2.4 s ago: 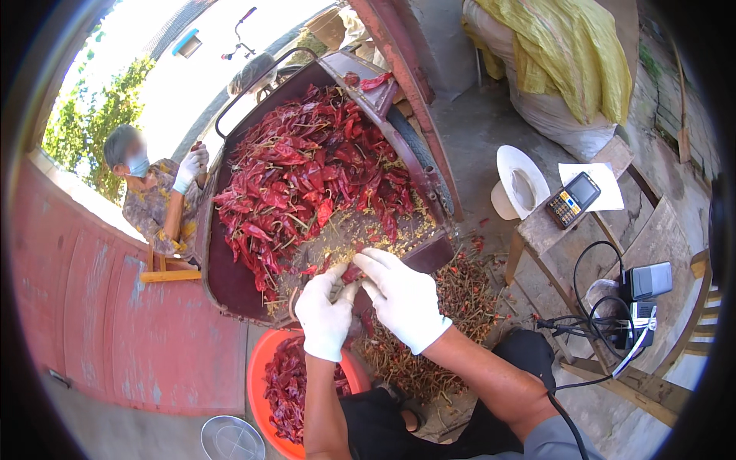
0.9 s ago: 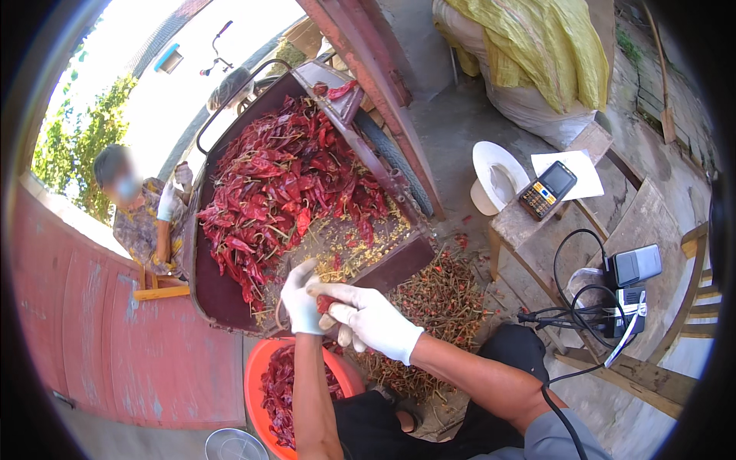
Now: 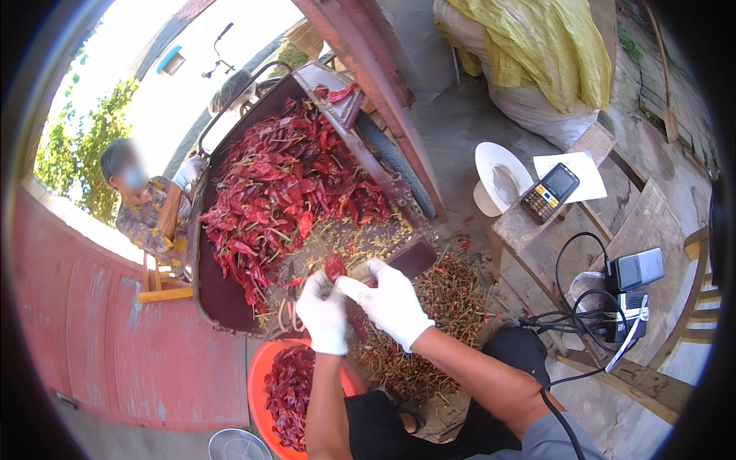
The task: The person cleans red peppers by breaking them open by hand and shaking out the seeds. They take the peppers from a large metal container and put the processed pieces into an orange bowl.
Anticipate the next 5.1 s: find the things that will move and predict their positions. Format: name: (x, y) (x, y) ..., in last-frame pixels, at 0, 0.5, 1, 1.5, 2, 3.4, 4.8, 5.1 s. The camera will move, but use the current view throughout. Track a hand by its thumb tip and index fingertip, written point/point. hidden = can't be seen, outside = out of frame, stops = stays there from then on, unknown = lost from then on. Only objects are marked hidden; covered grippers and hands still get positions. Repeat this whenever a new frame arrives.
handful of dried red peppers: (335, 270) (343, 307) (339, 324) (341, 315) (340, 309) (336, 320) (340, 305) (344, 299)
left hand: (339, 283)/(335, 271) (336, 325)/(329, 310) (326, 318)/(331, 317) (310, 290)/(327, 300) (352, 224)/(347, 210) (318, 319)/(319, 311) (355, 227)/(352, 220) (339, 245)/(336, 239)
right hand: (344, 282)/(357, 277) (336, 315)/(352, 305) (338, 335)/(347, 327) (320, 326)/(331, 330) (322, 316)/(336, 325) (329, 329)/(329, 326) (319, 312)/(342, 315) (321, 308)/(342, 312)

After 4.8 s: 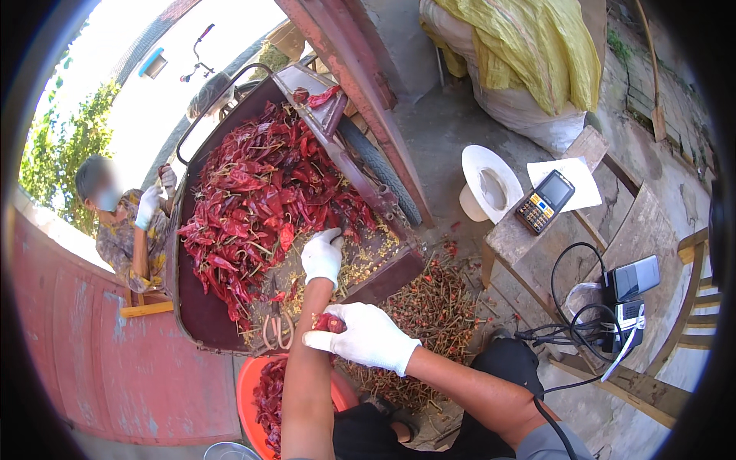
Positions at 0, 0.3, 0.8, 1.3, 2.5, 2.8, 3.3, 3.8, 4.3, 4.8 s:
handful of dried red peppers: (329, 324) (332, 319) (325, 330) (332, 303) (333, 333) (325, 341) (320, 332) (341, 306) (327, 324) (320, 320)
left hand: (340, 236)/(337, 229) (324, 256)/(321, 250) (330, 240)/(320, 235) (320, 318)/(321, 306) (292, 328)/(305, 322) (284, 292)/(297, 297) (329, 237)/(327, 223) (312, 283)/(302, 260) (305, 332)/(300, 319) (343, 338)/(311, 322)
right hand: (307, 334)/(330, 334) (309, 330)/(331, 331) (309, 335)/(324, 340) (319, 323)/(324, 291) (321, 347)/(327, 335) (314, 358)/(315, 348) (309, 346)/(308, 334) (325, 320)/(330, 293) (319, 341)/(313, 314) (314, 314)/(314, 320)

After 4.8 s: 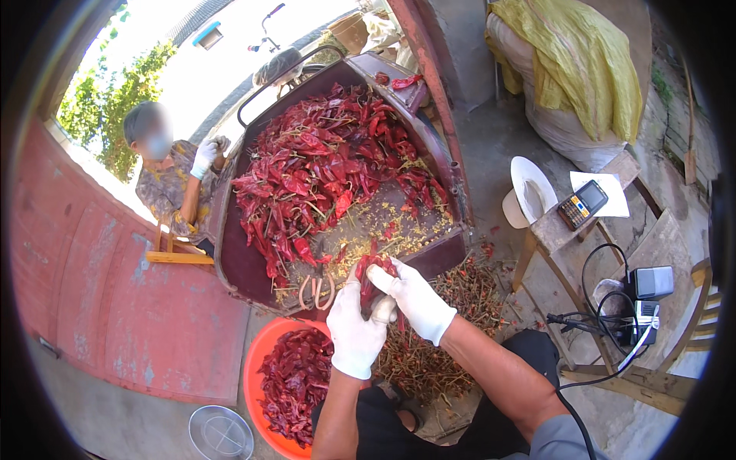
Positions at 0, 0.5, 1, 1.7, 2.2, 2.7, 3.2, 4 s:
handful of dried red peppers: (373, 276) (370, 287) (340, 307) (304, 344) hidden hidden hidden hidden
left hand: (391, 297)/(360, 279) (368, 285)/(355, 271) (334, 308)/(337, 304) (310, 350)/(300, 339) (345, 264)/(343, 249) (402, 212)/(398, 204) (369, 237)/(371, 223) (374, 233)/(365, 222)
right hand: (371, 266)/(366, 275) (374, 267)/(358, 275) (379, 286)/(370, 256) (362, 285)/(352, 272) (363, 276)/(350, 268) (391, 246)/(377, 242) (363, 287)/(354, 285) (395, 255)/(399, 228)

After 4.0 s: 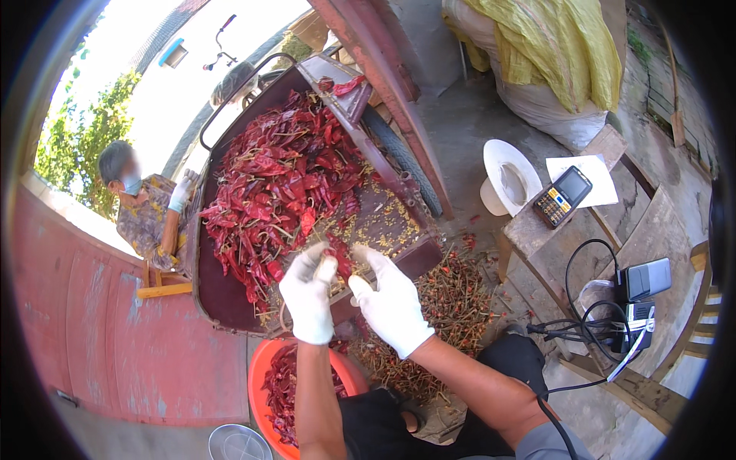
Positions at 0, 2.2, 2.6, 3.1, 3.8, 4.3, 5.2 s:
handful of dried red peppers: (338, 255) (330, 257) (344, 300) (346, 316) (324, 337) (331, 324) (346, 307)
left hand: (331, 260)/(323, 248) (327, 264)/(326, 260) (341, 309)/(339, 297) (333, 316)/(330, 307) (309, 269)/(321, 282) (336, 251)/(335, 240) (329, 316)/(326, 306)
right hand: (354, 281)/(356, 251) (351, 296)/(345, 289) (338, 310)/(345, 291) (339, 321)/(343, 310) (322, 345)/(318, 337) (321, 327)/(323, 319) (339, 314)/(341, 294)

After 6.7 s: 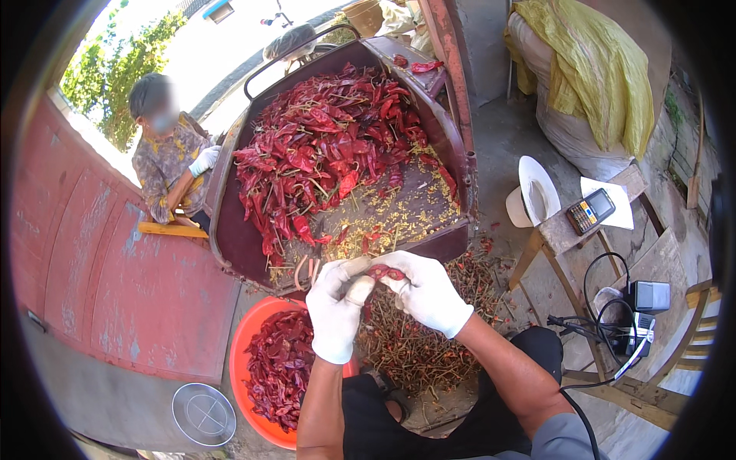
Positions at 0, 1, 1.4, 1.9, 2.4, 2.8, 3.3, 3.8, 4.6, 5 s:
scissors with pinkish handles: (309, 266) (309, 266) (309, 266) (309, 266) (315, 266) (322, 265) (329, 253) (375, 292) (356, 308) (358, 317)
handful of dried red peppers: (384, 275) (379, 285) (384, 288) (381, 305) (405, 279) (411, 270) (397, 266) (405, 279) (400, 289) (401, 300)
left hand: (371, 280)/(364, 264) (372, 292)/(369, 274) (377, 299)/(372, 277) (367, 285)/(365, 278) (320, 279)/(304, 269) (322, 281)/(310, 263) (336, 285)/(333, 263) (390, 310)/(370, 288) (363, 329)/(352, 299) (365, 339)/(357, 309)
right hand: (387, 280)/(376, 266) (372, 291)/(370, 282) (377, 298)/(369, 286) (373, 296)/(374, 288) (395, 253)/(390, 261) (405, 247)/(399, 248) (394, 257)/(394, 257) (398, 261)/(390, 244) (389, 279)/(382, 269) (389, 294)/(380, 284)

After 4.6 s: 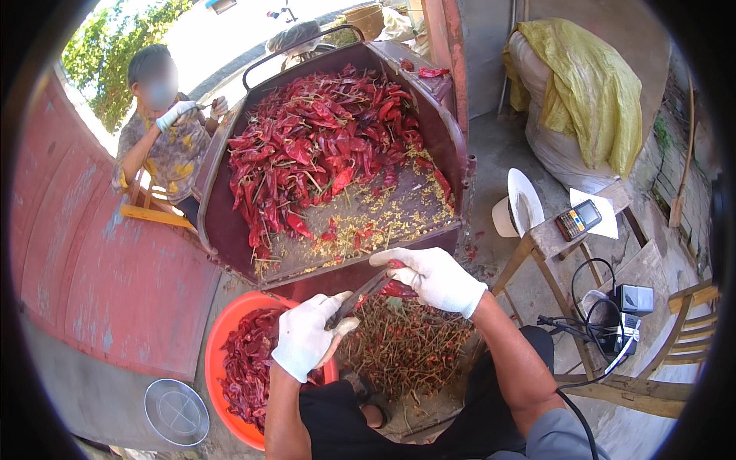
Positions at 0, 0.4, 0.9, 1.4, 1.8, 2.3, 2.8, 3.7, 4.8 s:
scissors with pinkish handles: (350, 304) (351, 312) (348, 302) (355, 309) (308, 287) (327, 292) (330, 291) (355, 290) (347, 291)
handful of dried red peppers: (397, 284) (399, 295) (390, 282) (394, 291) (386, 287) (374, 306) (381, 304) (381, 305) (380, 277)
left hand: (356, 325)/(346, 294) (358, 335)/(350, 305) (352, 321)/(345, 299) (352, 333)/(351, 314) (338, 294)/(332, 285) (358, 293)/(346, 274) (356, 293)/(344, 273) (353, 315)/(347, 265) (375, 290)/(375, 284)
right hand: (388, 273)/(379, 263) (388, 288)/(377, 278) (392, 274)/(386, 258) (389, 284)/(382, 271) (379, 274)/(368, 274) (365, 299)/(352, 270) (374, 292)/(365, 278) (390, 291)/(365, 270) (384, 264)/(386, 260)

